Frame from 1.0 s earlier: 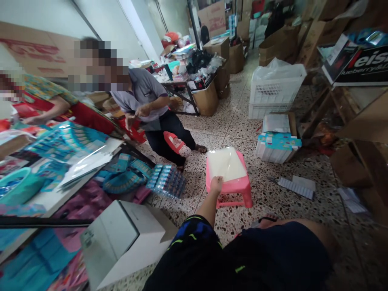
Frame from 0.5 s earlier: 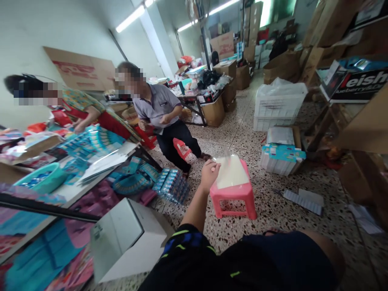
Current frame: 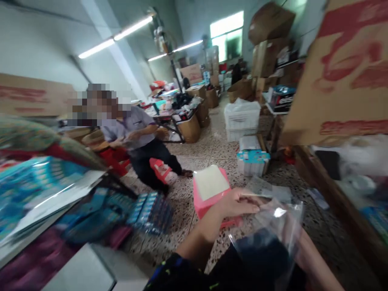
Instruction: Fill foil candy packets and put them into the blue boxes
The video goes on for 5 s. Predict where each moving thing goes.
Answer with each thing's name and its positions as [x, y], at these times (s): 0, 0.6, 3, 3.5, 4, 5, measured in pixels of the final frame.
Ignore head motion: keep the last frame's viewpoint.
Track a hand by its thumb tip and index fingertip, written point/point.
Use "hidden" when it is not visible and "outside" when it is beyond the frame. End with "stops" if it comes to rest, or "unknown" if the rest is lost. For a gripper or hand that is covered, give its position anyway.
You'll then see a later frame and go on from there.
clear plastic sleeve: [267, 230] [288, 221] [290, 228] [326, 251] [301, 239] [307, 240]
right hand: [283, 224]/[273, 207] [340, 242]/[335, 260] unknown

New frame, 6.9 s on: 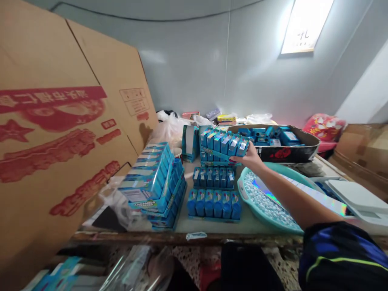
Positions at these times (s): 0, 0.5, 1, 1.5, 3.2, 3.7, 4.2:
clear plastic sleeve: hidden hidden [215, 185] [217, 188] outside [134, 263] outside
blue box of candy dispensers: [224, 146] [220, 147] [216, 148] [219, 156] hidden hidden outside

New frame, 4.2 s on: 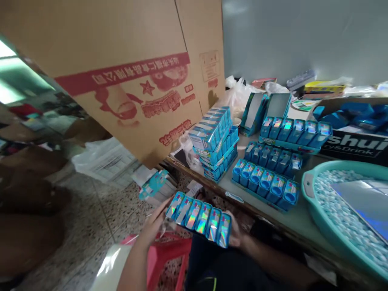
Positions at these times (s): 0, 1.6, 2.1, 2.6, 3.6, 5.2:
clear plastic sleeve: [168, 222] [201, 208] [193, 224] [194, 215] [192, 212] [201, 223]
blue box of candy dispensers: [199, 218] [216, 244] [221, 255] [215, 249] [210, 245] [208, 249]
left hand: [168, 211]/[174, 199] [206, 209]/[209, 207] [201, 220]/[203, 223] [196, 215]/[197, 213] [194, 227]/[194, 224] [191, 234]/[194, 236]

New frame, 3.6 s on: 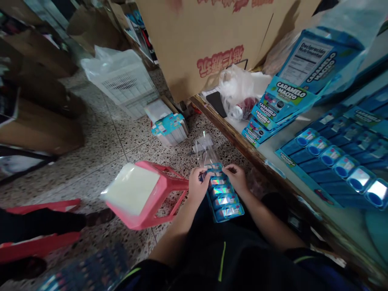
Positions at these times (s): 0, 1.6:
clear plastic sleeve: [209, 160] [216, 173]
left hand: [209, 174]/[208, 171] [204, 179]/[204, 181]
right hand: [223, 169]/[224, 172] [227, 178]/[219, 175]

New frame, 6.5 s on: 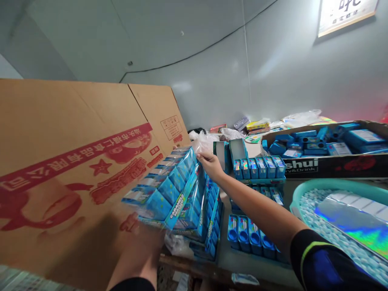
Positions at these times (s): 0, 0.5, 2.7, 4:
clear plastic sleeve: [162, 190] [167, 178] [190, 179] [190, 179]
blue box of candy dispensers: [165, 188] [168, 178] [189, 180] [189, 180]
right hand: [195, 155]/[192, 158] [192, 151]/[192, 156] outside outside

